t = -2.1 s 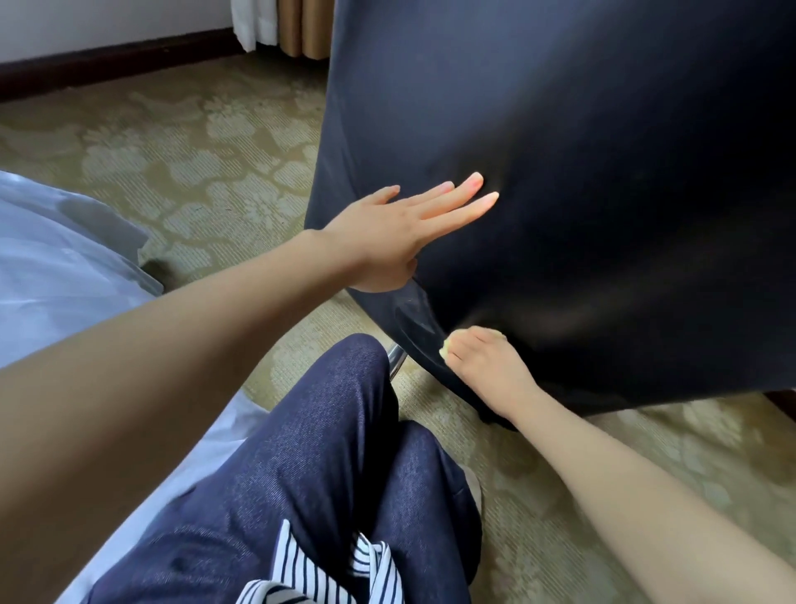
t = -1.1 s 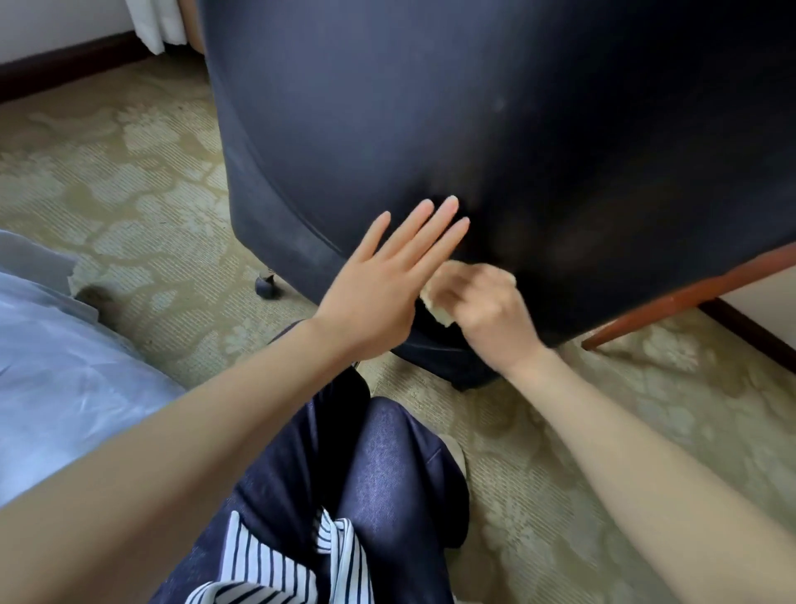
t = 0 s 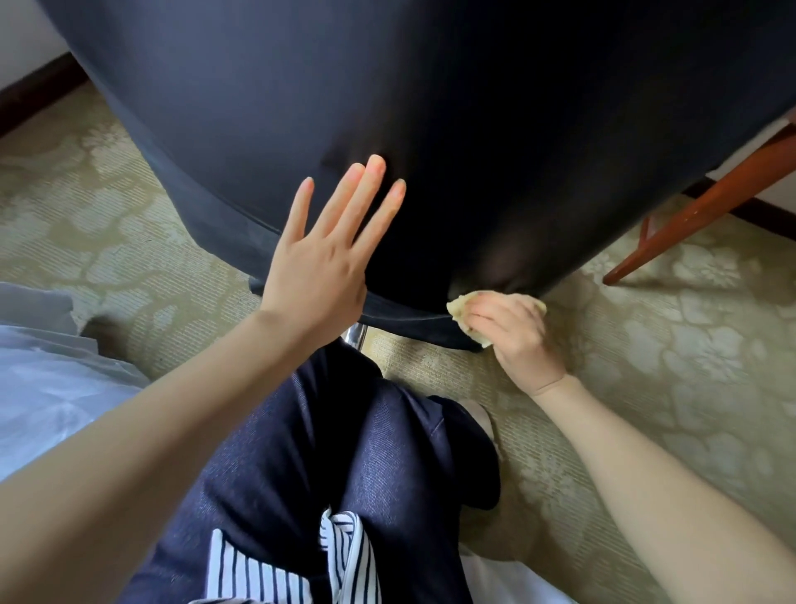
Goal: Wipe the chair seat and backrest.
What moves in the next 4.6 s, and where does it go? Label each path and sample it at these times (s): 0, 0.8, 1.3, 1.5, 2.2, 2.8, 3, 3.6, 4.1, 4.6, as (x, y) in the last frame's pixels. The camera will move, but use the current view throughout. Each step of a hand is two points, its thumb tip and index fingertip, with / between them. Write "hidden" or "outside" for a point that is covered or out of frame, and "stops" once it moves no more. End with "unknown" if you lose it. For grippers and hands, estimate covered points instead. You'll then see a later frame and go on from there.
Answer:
yellow cleaning cloth: (473, 314) (397, 207) (109, 80) (59, 85) (257, 255) (102, 158) (141, 197) (314, 289) (236, 229) (238, 250)
left hand: (340, 269)/(393, 181) (287, 269)/(324, 176) (125, 259)/(95, 177) (102, 245)/(61, 174) (217, 263)/(195, 199) (212, 271)/(199, 199) (196, 279)/(192, 220) (206, 270)/(193, 204) (224, 267)/(210, 192) (199, 266)/(168, 209)
right hand: (482, 307)/(467, 308) (423, 180)/(401, 188) (58, 23)/(96, 52) (48, 53)/(66, 78) (254, 250)/(283, 260) (72, 131)/(106, 140) (121, 169)/(134, 175) (330, 293)/(321, 290) (229, 206)/(244, 218) (244, 248)/(256, 254)

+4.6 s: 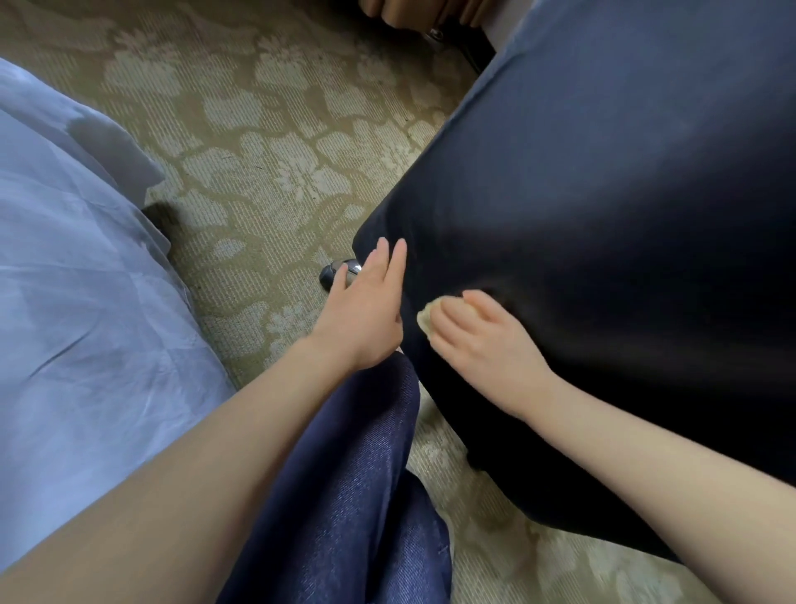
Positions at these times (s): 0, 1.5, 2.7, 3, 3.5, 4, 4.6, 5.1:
yellow cleaning cloth: (432, 316) (349, 221) (488, 440) (412, 323) (352, 224) (424, 369) (556, 492) (471, 338)
left hand: (385, 304)/(397, 234) (327, 314)/(350, 249) (383, 282)/(460, 225) (349, 254)/(408, 207) (309, 262)/(342, 207) (374, 286)/(426, 221) (452, 362)/(530, 280) (458, 296)/(519, 220)
right hand: (447, 325)/(440, 327) (366, 234)/(357, 211) (501, 456)/(493, 441) (436, 330)/(429, 327) (356, 256)/(349, 236) (444, 409)/(434, 386) (576, 518)/(563, 493) (489, 363)/(474, 349)

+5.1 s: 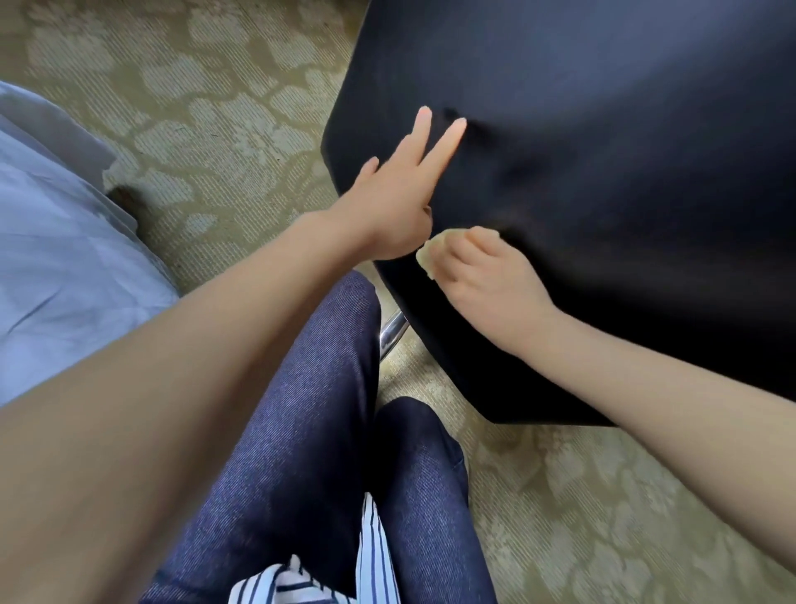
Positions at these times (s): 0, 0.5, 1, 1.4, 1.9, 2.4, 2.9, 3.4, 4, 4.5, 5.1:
yellow cleaning cloth: (434, 252) (459, 384) (577, 354) (491, 360) (437, 364) (584, 401) outside (535, 264) (645, 412) hidden outside
left hand: (411, 207)/(457, 117) (452, 313)/(524, 228) (453, 299)/(535, 237) (436, 246)/(518, 157) (416, 240)/(510, 162) (450, 270)/(522, 180) (515, 265)/(602, 176) (497, 227)/(616, 120) (552, 288)/(693, 208) (649, 255)/outside (691, 225)/outside
right hand: (454, 271)/(440, 263) (484, 415)/(479, 394) (619, 357)/(578, 337) (440, 279)/(428, 268) (443, 388)/(438, 371) (618, 418)/(589, 400) outside (552, 307)/(530, 275) (659, 425)/(637, 407) unknown

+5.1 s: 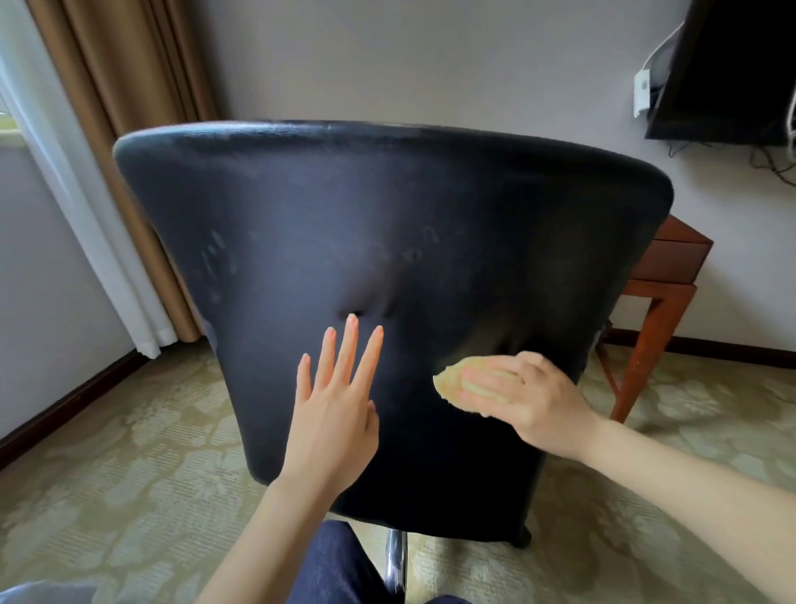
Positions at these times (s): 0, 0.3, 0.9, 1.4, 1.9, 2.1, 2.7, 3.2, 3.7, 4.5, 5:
yellow cleaning cloth: (468, 384) (429, 370) (149, 182) (186, 319) (286, 369) (314, 320) (126, 160) (243, 344) (394, 297) (419, 372) (557, 288)
black leather swivel chair: (398, 318) (398, 318) (398, 318) (398, 318) (398, 318) (398, 318) (398, 318) (398, 318) (398, 318) (397, 328) (382, 336)
left hand: (364, 395)/(371, 322) (337, 382)/(322, 314) (248, 391)/(212, 329) (180, 416)/(140, 358) (221, 385)/(195, 317) (241, 384)/(216, 314) (224, 388)/(181, 325) (210, 392)/(171, 329) (297, 351)/(263, 276) (377, 313)/(322, 236) (364, 263)/(304, 237)
right hand: (484, 386)/(454, 382) (439, 350)/(412, 353) (166, 191)/(140, 187) (202, 346)/(184, 321) (314, 364)/(296, 367) (337, 304)/(301, 309) (146, 180)/(127, 175) (272, 365)/(242, 347) (422, 282)/(385, 274) (433, 379)/(400, 375) (585, 282)/(553, 269)

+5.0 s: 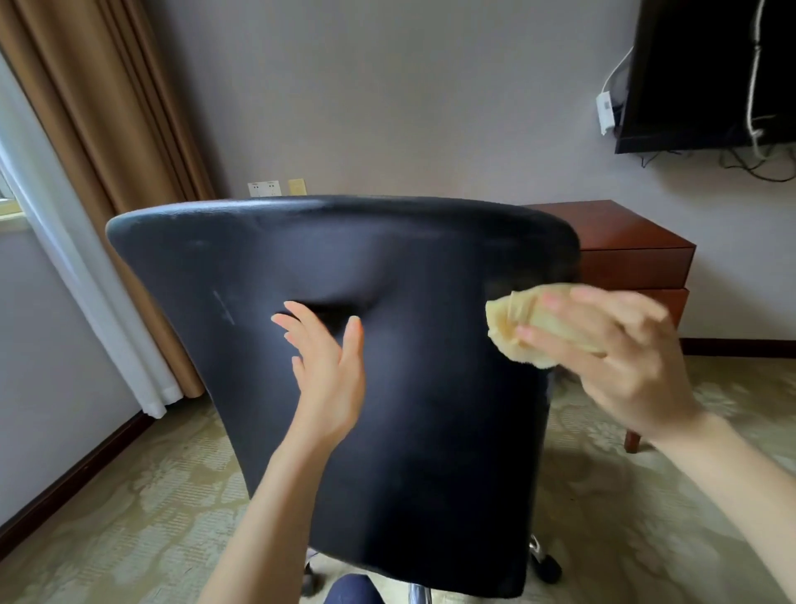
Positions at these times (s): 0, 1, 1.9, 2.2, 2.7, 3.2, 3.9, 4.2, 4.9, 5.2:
yellow cleaning cloth: (532, 325) (352, 475) (249, 323) (322, 427) (321, 519) (424, 532) (360, 468) (386, 524) (502, 458) (436, 499)
black leather swivel chair: (379, 380) (376, 426) (308, 468) (322, 390) (329, 392) (348, 390) (352, 406) (356, 407) (370, 404) (373, 407)
left hand: (348, 317)/(290, 297) (377, 328)/(332, 263) (194, 339)/(183, 266) (297, 397)/(301, 342) (286, 427)/(273, 373) (322, 439)/(295, 400) (362, 545)/(352, 498) (349, 540)/(339, 493) (400, 564)/(383, 515) (384, 566)/(376, 516)
right hand: (559, 317)/(525, 308) (385, 469)/(343, 472) (261, 355)/(255, 325) (299, 421)/(296, 400) (336, 526)/(319, 510) (451, 547)/(417, 524) (366, 477)/(354, 467) (413, 537)/(382, 519) (507, 482)/(508, 458) (454, 515)/(439, 490)

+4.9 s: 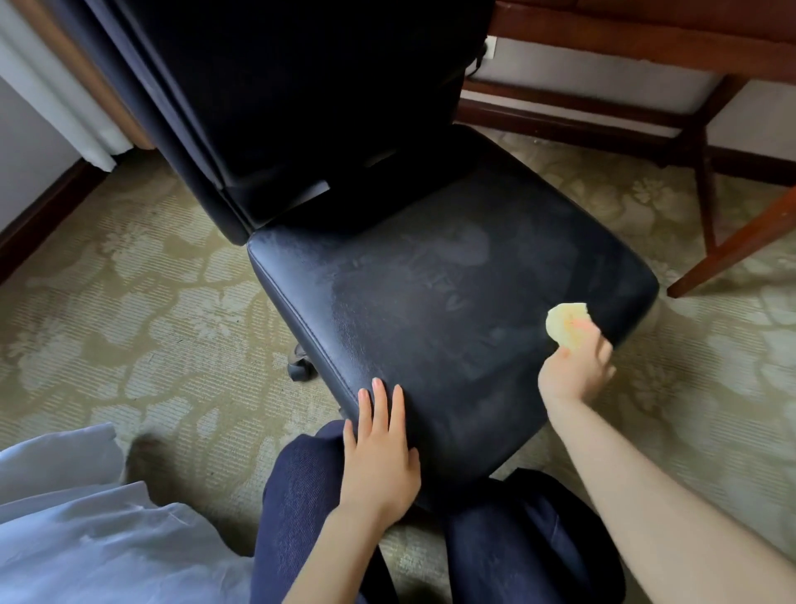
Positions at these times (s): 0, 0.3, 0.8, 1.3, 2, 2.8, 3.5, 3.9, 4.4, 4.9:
yellow cleaning cloth: (568, 324) (465, 365) (407, 374) outside outside outside hidden hidden hidden hidden
black leather swivel chair: (386, 218) (390, 224) (395, 218) outside outside hidden hidden hidden hidden hidden
left hand: (408, 438)/(390, 377) (387, 435)/(380, 374) (372, 347)/(385, 366) outside outside unknown
right hand: (568, 357)/(577, 325) (487, 390)/(472, 355) (398, 370)/(391, 346) outside outside unknown

